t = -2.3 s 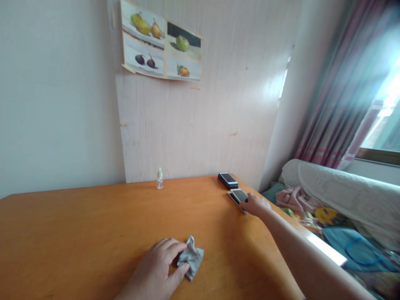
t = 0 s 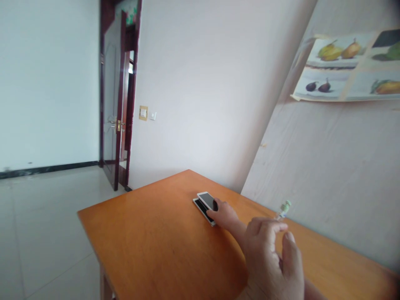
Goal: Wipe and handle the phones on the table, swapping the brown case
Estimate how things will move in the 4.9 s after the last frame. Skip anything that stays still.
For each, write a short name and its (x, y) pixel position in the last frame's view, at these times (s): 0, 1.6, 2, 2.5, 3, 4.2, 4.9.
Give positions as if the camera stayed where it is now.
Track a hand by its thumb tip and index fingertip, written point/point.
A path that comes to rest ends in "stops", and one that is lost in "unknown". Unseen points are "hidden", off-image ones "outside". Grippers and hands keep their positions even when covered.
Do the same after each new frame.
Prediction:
white phone: (209, 202) (221, 191) stops
white phone: (202, 210) (192, 191) stops
white phone in blue case: (399, 299) (399, 299) (399, 299) outside outside (212, 214) (150, 221)
left hand: (287, 239)/(291, 229) (291, 239)/(285, 228) (319, 291)/(314, 288) unknown
right hand: (210, 212)/(213, 202) (263, 239)/(258, 221) outside outside outside (213, 225)/(219, 209) (185, 227)/(182, 208)

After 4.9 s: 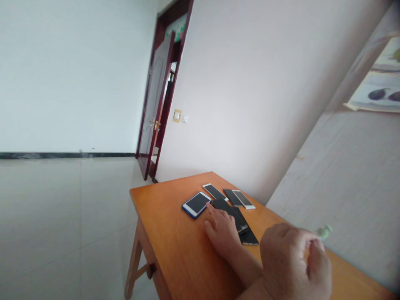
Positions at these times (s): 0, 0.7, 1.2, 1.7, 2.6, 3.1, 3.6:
large black phone: (220, 207) (207, 215) (197, 208) (212, 247) (197, 219) stops
black phone: (238, 219) (226, 216) (226, 216) (226, 216) (216, 217) stops
glossy black phone: (249, 237) (249, 237) (249, 237) (249, 237) (249, 237) (236, 221) (232, 217)
left hand: (315, 248)/(320, 248) (327, 259)/(330, 255) (309, 244)/(317, 246) (316, 250)/(324, 250) (300, 235)/(308, 235) (300, 239)/(309, 241) (299, 237)/(303, 240)
right hand: (209, 222)/(207, 205) (209, 236)/(210, 220) (197, 230)/(199, 215) (227, 283)/(219, 256) (221, 236)/(222, 222) unknown

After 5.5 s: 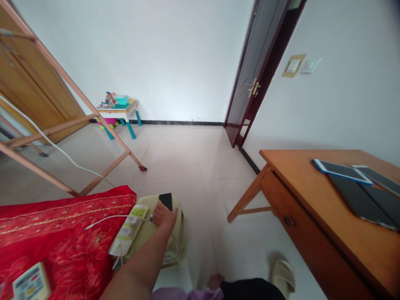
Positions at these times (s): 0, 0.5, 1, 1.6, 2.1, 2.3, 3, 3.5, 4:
left hand: (175, 208)/(159, 201) (172, 203)/(157, 199) (172, 205)/(158, 201) (171, 205)/(158, 201) (171, 209)/(158, 204) (171, 217)/(160, 211) (172, 208)/(160, 203) (171, 223)/(159, 216) (175, 226)/(166, 216)

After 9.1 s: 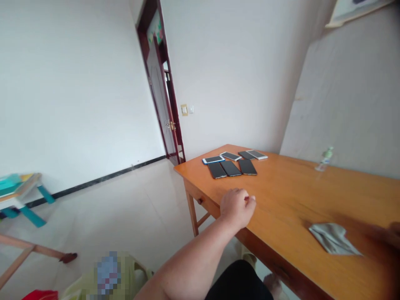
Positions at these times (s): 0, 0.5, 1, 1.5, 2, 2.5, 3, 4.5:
glossy black phone: (247, 167) (247, 167) (247, 167) (250, 163) (266, 170) (306, 190) (302, 192) (319, 194)
left hand: (254, 199)/(249, 203) (253, 200)/(248, 201) (264, 175)/(250, 168) (259, 171)/(247, 164) (272, 181)/(260, 171) (310, 207)/(298, 187) (299, 180)/(294, 183) (322, 182)/(321, 184)

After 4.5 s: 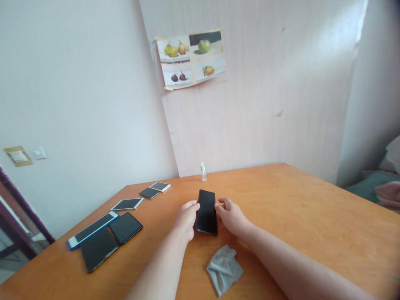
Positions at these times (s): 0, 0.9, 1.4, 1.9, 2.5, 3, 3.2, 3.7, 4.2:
left hand: (204, 202)/(204, 203) (198, 193)/(203, 190) (197, 193)/(203, 195) (195, 192)/(202, 195) (196, 193)/(203, 199) (199, 193)/(204, 203) (198, 193)/(203, 203) (195, 192)/(200, 188) (200, 193)/(203, 187)
right hand: (216, 204)/(217, 201) (217, 195)/(214, 197) (218, 193)/(217, 200) (218, 197)/(215, 202) (220, 201)/(211, 195) (224, 203)/(216, 202) (222, 201)/(214, 202) (219, 200)/(215, 201) (218, 195)/(218, 200)

